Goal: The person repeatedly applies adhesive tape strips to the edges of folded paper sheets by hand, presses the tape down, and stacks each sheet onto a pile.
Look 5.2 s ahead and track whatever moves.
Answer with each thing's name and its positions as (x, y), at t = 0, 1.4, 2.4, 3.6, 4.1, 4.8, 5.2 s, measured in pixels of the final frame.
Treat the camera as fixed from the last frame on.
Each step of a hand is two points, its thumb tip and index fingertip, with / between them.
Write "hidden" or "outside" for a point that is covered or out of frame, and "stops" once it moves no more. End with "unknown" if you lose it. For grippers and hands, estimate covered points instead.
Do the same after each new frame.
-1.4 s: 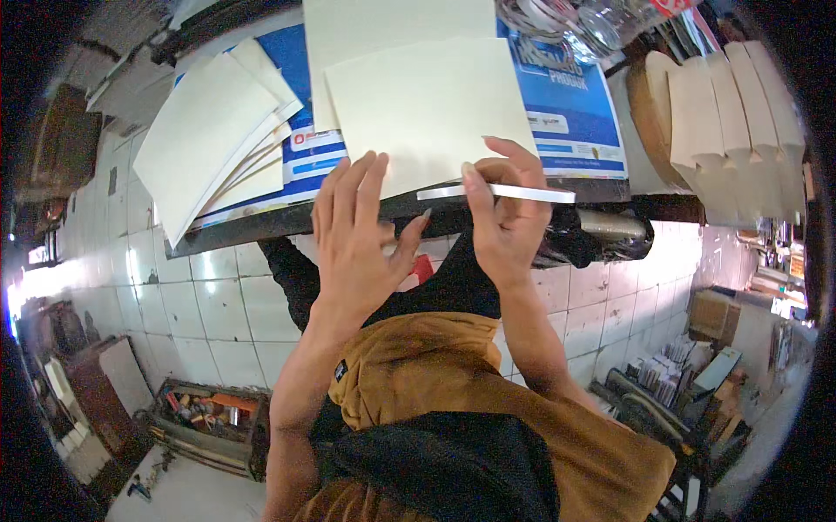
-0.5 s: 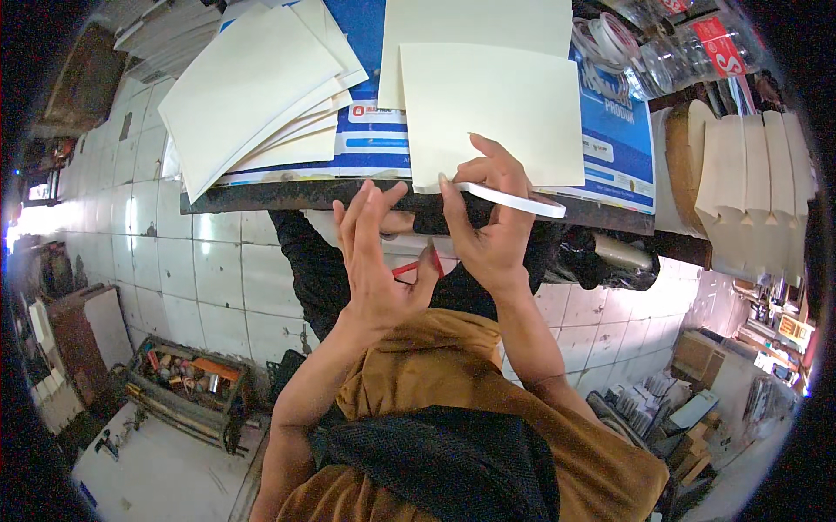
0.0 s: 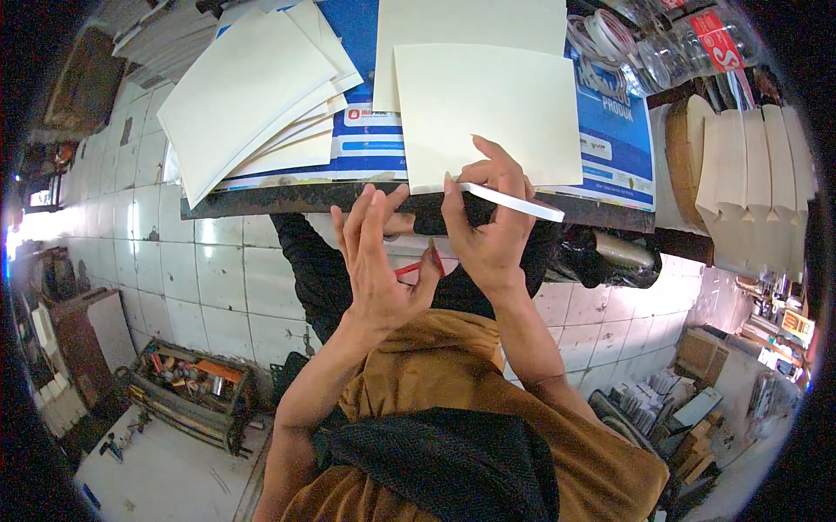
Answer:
white tape roll: (513, 202) (643, 201) (612, 220) (614, 226) (618, 250) (657, 290) (614, 245)
folded cream paper sheet: (487, 114) (483, 114) (454, 115) (463, 115) (473, 99) outside (257, 83)
left hand: (427, 249)/(377, 192) (425, 240)/(404, 190) (399, 229)/(376, 170) (532, 193)/(518, 133) (552, 198)/(529, 135) (323, 84)/outside (428, 115)/(421, 48)
right hand: (451, 185)/(473, 144) (618, 175)/(641, 150) (571, 183)/(602, 159) (574, 189)/(598, 164) (583, 207)/(592, 186) (667, 282)/(681, 248) (670, 262)/(636, 199)

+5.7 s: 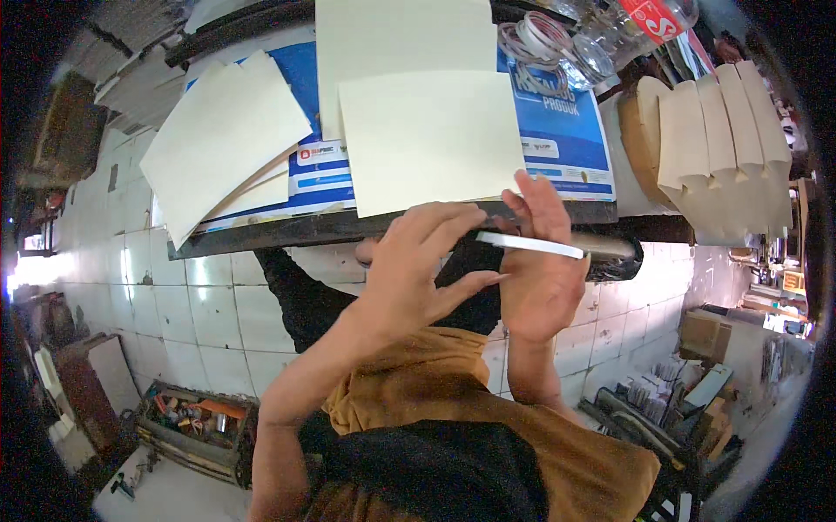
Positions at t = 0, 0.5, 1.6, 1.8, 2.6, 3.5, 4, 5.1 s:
white tape roll: (536, 244) (497, 227) (456, 215) (497, 205) (570, 200) (559, 237) (556, 255) (600, 269)
folded cream paper sheet: (431, 141) (407, 140) (411, 133) (421, 133) (436, 135) (407, 127) (399, 130) (225, 133)
left hand: (490, 277)/(483, 215) (408, 249)/(370, 186) (388, 258)/(353, 213) (393, 254)/(361, 212) (390, 250)/(371, 210) (458, 209)/(451, 158) (467, 211)/(446, 159) (377, 147)/(385, 95)
right hand: (599, 264)/(546, 175) (434, 215)/(446, 173) (385, 214)/(396, 165) (429, 192)/(475, 142) (527, 178)/(547, 152) (520, 217)/(544, 185) (512, 226)/(540, 192) (590, 247)/(622, 223)

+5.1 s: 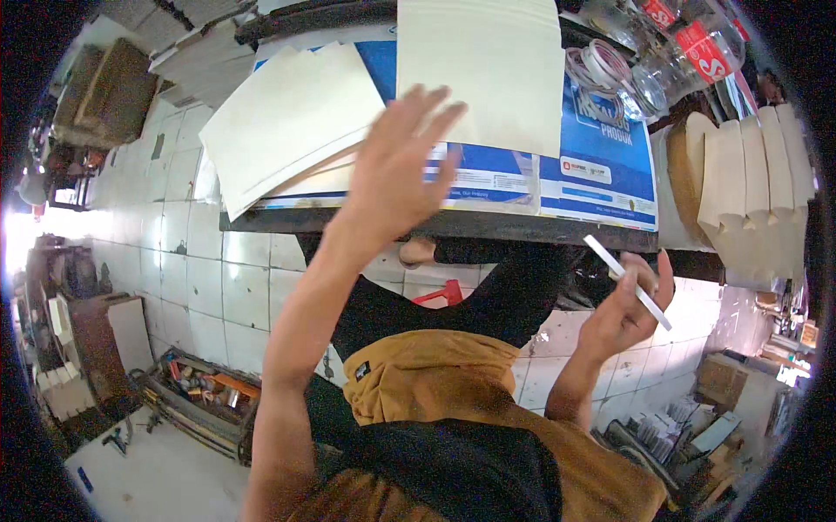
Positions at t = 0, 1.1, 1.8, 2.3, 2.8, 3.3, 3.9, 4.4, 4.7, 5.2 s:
white tape roll: (637, 292) (524, 213) (504, 220) (563, 215) (605, 221) (599, 220) (585, 244) (619, 255) (652, 325) (646, 310)
folded cream paper sheet: (481, 81) (478, 150) (476, 151) (479, 150) (478, 152) (478, 148) (471, 143) (467, 149) (468, 147) (279, 53)
left hand: (448, 152)/(461, 104) (421, 239)/(407, 179) (409, 255)/(383, 204) (424, 255)/(408, 213) (415, 256)/(413, 213) unknown
right hand: (631, 270)/(661, 251) (466, 200)/(488, 160) (450, 206)/(460, 169) (539, 193)/(552, 164) (566, 204)/(589, 177) (560, 204)/(578, 175) (547, 230)/(569, 202) (574, 236)/(612, 208) (609, 292)/(638, 282) (645, 286)/(681, 279)

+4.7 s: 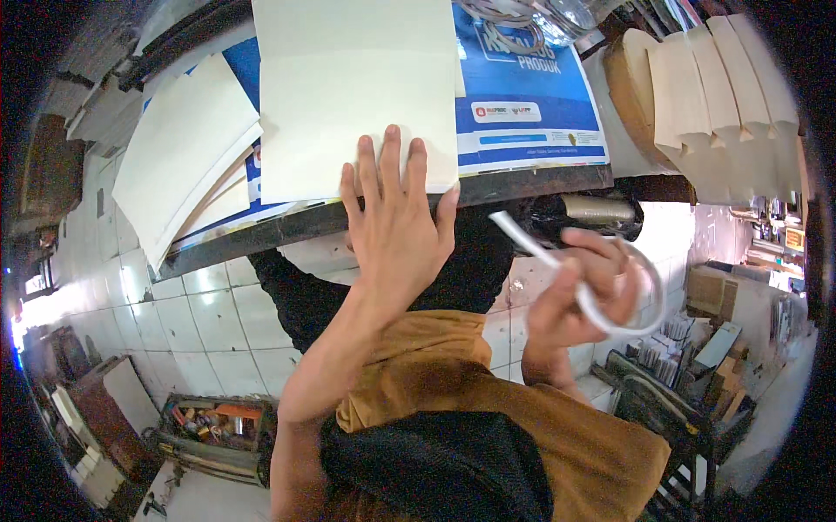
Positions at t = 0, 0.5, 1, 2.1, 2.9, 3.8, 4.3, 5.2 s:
white tape roll: (617, 287) (609, 262) (594, 235) (425, 192) (436, 203) (429, 182) (431, 184) (565, 165)
folded cream paper sheet: (358, 124) (126, 112) (189, 153) stops
folded cream paper sheet: hidden (335, 47) (335, 66) (337, 146) (355, 131) (353, 127) (357, 125) (381, 118)
left hand: (448, 197)/(413, 145) (149, 192)/(138, 153) (396, 147)/(364, 97) (336, 265)/(288, 217) (350, 251)/(302, 196) (353, 261)/(284, 219) (357, 259)/(295, 215) (356, 250)/(330, 207)
right hand: (555, 255)/(589, 237) (602, 236)/(646, 217) (575, 204)/(621, 173) (362, 195)/(360, 158) (366, 201)/(370, 167) (364, 187)/(368, 157) (365, 187)/(370, 142) (515, 150)/(540, 117)

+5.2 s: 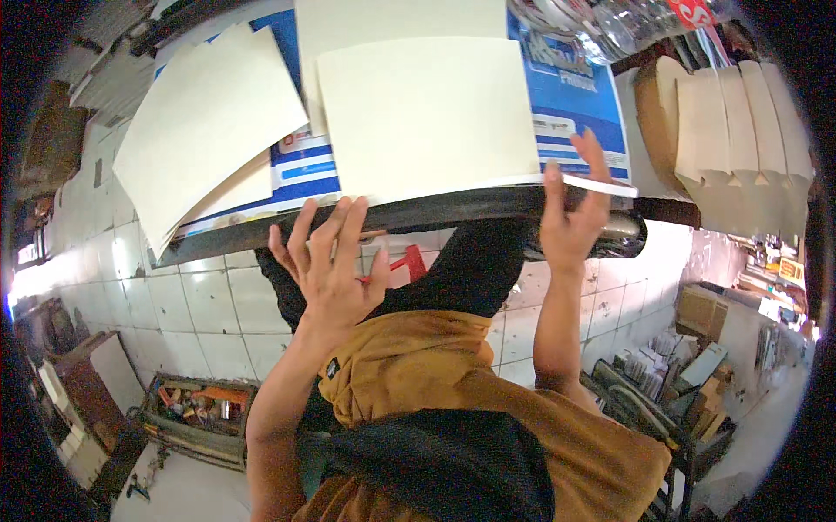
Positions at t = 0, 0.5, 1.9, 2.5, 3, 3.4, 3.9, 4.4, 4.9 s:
white tape roll: (598, 187) (583, 180) (628, 296) (610, 274) (525, 211) (456, 198) (458, 195) (467, 206) (596, 184)
folded cream paper sheet: (428, 115) (427, 116) (414, 162) (196, 124) stops
folded cream paper sheet: hidden hidden hidden (411, 51) (405, 120) (396, 118) (401, 121) (401, 117) (411, 111)
left hand: (380, 247)/(358, 200) (374, 247)/(355, 203) (466, 241)/(477, 185) (285, 143)/(288, 77) (388, 225)/(358, 161) (345, 242)/(327, 182) (349, 242)/(329, 186) (361, 248)/(341, 213) (361, 248)/(354, 203)
right hand: (552, 165)/(580, 136) (536, 164)/(562, 128) (625, 271)/(661, 258) (601, 247)/(627, 225) (466, 187)/(499, 145) (384, 191)/(393, 138) (394, 186)/(399, 135) (376, 218)/(410, 146) (549, 162)/(583, 129)

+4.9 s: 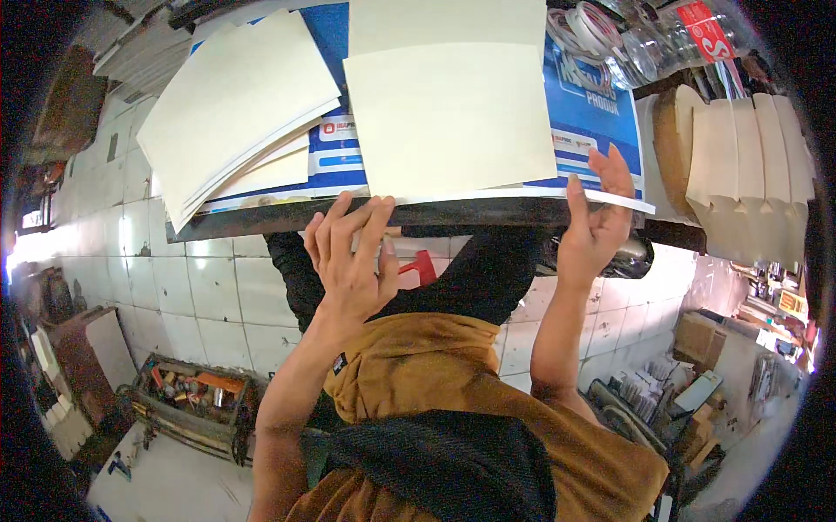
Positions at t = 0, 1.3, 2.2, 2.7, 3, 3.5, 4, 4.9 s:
white tape roll: (614, 200) (564, 219) (660, 308) (642, 296) (635, 286) (524, 207) (480, 205) (573, 208)
folded cream paper sheet: (451, 115) (432, 117) (451, 169) (234, 99) stops
folded cream paper sheet: hidden hidden hidden (449, 47) (449, 47) (439, 131) (435, 129) (445, 128)
left hand: (386, 243)/(385, 198) (489, 197)/(486, 139) (503, 246)/(513, 199) (289, 118)/(299, 82) (451, 107)/(447, 55) (400, 237)/(366, 170) (388, 232)/(358, 173) (398, 254)/(376, 211)
right hand: (572, 176)/(605, 147) (518, 202)/(533, 177) (661, 282)/(660, 277) (634, 267)/(661, 253) (625, 262)/(650, 241) (450, 191)/(464, 164) (417, 202)/(419, 156) (585, 184)/(575, 147)

